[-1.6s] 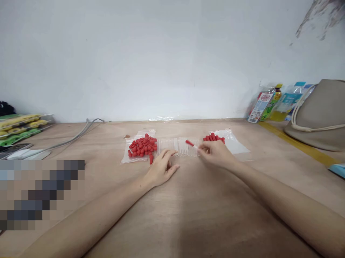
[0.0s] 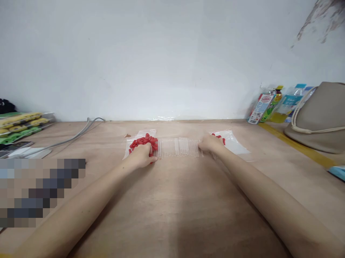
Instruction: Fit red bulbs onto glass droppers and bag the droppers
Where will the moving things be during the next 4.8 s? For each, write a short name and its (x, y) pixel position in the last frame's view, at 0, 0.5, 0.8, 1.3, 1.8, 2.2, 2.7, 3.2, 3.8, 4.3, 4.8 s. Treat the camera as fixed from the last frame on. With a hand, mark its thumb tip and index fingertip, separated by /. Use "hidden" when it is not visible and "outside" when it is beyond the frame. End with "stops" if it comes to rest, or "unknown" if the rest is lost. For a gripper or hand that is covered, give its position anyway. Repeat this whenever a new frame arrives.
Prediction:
red rubber bulb: (151, 155) (157, 149) (175, 161) (177, 162) (178, 164) (178, 167) (178, 168) (177, 168) (200, 138) stops
clear glass dropper tube: (200, 146) (199, 137) (197, 155) (190, 163) (190, 165) (189, 166) (188, 167) (186, 167) (206, 144) (206, 145) hidden
left hand: (156, 159)/(150, 156) (160, 153)/(164, 149) (179, 165)/(177, 162) (181, 164)/(180, 161) (182, 165)/(182, 164) (182, 168)/(183, 168) (182, 170)/(182, 170) (182, 170)/(182, 169) (179, 168)/(179, 154) (179, 169)/(181, 155) (179, 169)/(181, 159)
right hand: (203, 147)/(203, 147) (202, 141)/(202, 143) (201, 159)/(197, 156) (196, 167)/(192, 164) (195, 169)/(190, 166) (195, 167)/(189, 166) (194, 167)/(192, 169) (189, 167)/(191, 175) (202, 144)/(208, 152) (204, 140)/(207, 147) (202, 144)/(205, 150)

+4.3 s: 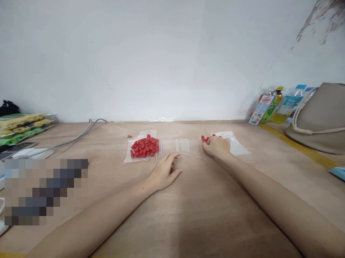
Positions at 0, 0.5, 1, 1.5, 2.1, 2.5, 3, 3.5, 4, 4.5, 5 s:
red rubber bulb: hidden hidden (151, 141) (149, 138) (174, 160) (176, 162) (177, 166) (177, 168) (179, 163) (205, 138) hidden
clear glass dropper tube: hidden (200, 148) (200, 146) (193, 153) (190, 160) (188, 163) (188, 166) (187, 168) (189, 164) (210, 144) hidden
left hand: (180, 169)/(182, 156) (180, 170)/(183, 159) (157, 141)/(157, 141) (156, 139)/(154, 140) (177, 161)/(173, 160) (180, 165)/(178, 160) (181, 168)/(183, 169) (182, 170)/(183, 170) (179, 170)/(180, 158) (176, 170)/(180, 163) (176, 170)/(180, 165)
right hand: (205, 141)/(207, 148) (203, 145)/(206, 151) (203, 145)/(206, 149) (198, 158)/(196, 155) (195, 163)/(192, 162) (192, 166)/(190, 166) (191, 165)/(187, 166) (189, 167)/(191, 172) (191, 163)/(190, 167) (207, 141)/(211, 147) (205, 141)/(209, 145)

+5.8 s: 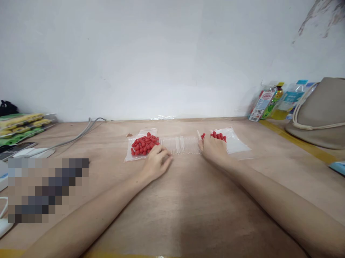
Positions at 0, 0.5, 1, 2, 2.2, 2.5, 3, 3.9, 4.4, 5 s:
red rubber bulb: hidden (153, 141) (156, 140) (177, 160) (179, 164) (178, 164) (178, 165) (215, 134) hidden hidden
clear glass dropper tube: (200, 138) (196, 149) (196, 152) (188, 160) (188, 163) (188, 164) (186, 165) (220, 142) hidden hidden
left hand: (171, 157)/(171, 156) (157, 146)/(158, 146) (158, 140)/(158, 140) (180, 162)/(183, 159) (181, 164)/(184, 164) (180, 166)/(183, 164) (181, 168)/(183, 164) (179, 166)/(182, 162) (179, 166)/(180, 165) (178, 166)/(180, 165)
right hand: (203, 141)/(205, 142) (203, 156)/(199, 151) (203, 156)/(199, 156) (196, 163)/(193, 163) (196, 162)/(192, 165) (197, 163)/(191, 164) (190, 164)/(191, 169) (215, 137)/(218, 145) (204, 141)/(209, 148) (201, 143)/(202, 146)

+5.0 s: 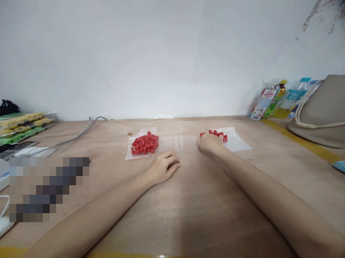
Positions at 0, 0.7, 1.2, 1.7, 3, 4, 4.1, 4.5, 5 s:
red rubber bulb: hidden (153, 136) (176, 156) (176, 158) (178, 165) (215, 133) (215, 133) hidden hidden
clear glass dropper tube: (198, 143) (196, 152) (192, 154) (188, 159) (186, 164) (220, 142) hidden hidden hidden
left hand: (179, 165)/(180, 164) (159, 137)/(155, 142) (175, 156)/(178, 154) (179, 161)/(180, 158) (182, 167)/(182, 165) (178, 164)/(179, 161) stops
right hand: (201, 141)/(203, 145) (203, 155)/(201, 155) (200, 158)/(194, 155) (195, 162)/(190, 161) (187, 164)/(189, 169) (209, 139)/(214, 143) (208, 139)/(214, 144) (204, 140)/(210, 146) (200, 142)/(203, 146)

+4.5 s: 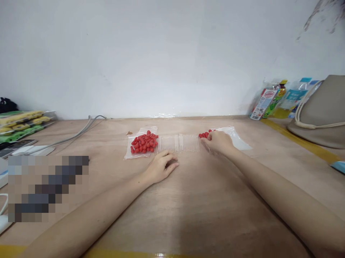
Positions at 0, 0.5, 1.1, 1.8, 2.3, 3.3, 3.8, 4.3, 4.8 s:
red rubber bulb: hidden hidden (146, 128) (148, 131) (176, 157) (177, 163) (177, 164) (180, 153) (215, 134)
clear glass dropper tube: hidden (197, 143) (190, 153) (191, 155) (189, 156) (187, 163) (185, 164) (191, 153) (219, 141)
left hand: (177, 164)/(178, 162) (177, 164)/(178, 162) (149, 130)/(147, 127) (152, 133)/(153, 130) (177, 159)/(178, 152) (181, 165)/(182, 165) (181, 166)/(182, 165) (178, 163)/(179, 150) (176, 162)/(179, 155)
right hand: (203, 139)/(209, 145) (200, 141)/(202, 146) (201, 157)/(195, 154) (199, 156)/(196, 156) (196, 158)/(195, 159) (191, 162)/(189, 164) (187, 162)/(190, 169) (193, 154)/(191, 156) (212, 139)/(216, 148)

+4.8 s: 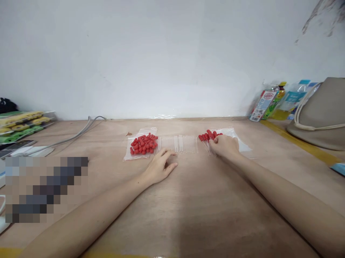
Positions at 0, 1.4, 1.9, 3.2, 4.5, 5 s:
red rubber bulb: hidden hidden hidden (154, 135) (171, 157) (174, 161)
clear glass dropper tube: hidden (194, 144) (194, 144) (191, 152) (185, 155) (185, 161)
left hand: (176, 164)/(178, 156) (176, 164)/(178, 160) (176, 164)/(177, 161) (158, 137)/(157, 137) (175, 161)/(173, 154) (176, 163)/(180, 162)
right hand: (212, 141)/(216, 150) (196, 142)/(200, 147) (198, 143)/(199, 147) (199, 155)/(196, 155) (192, 158)/(191, 159) (191, 162)/(189, 165)

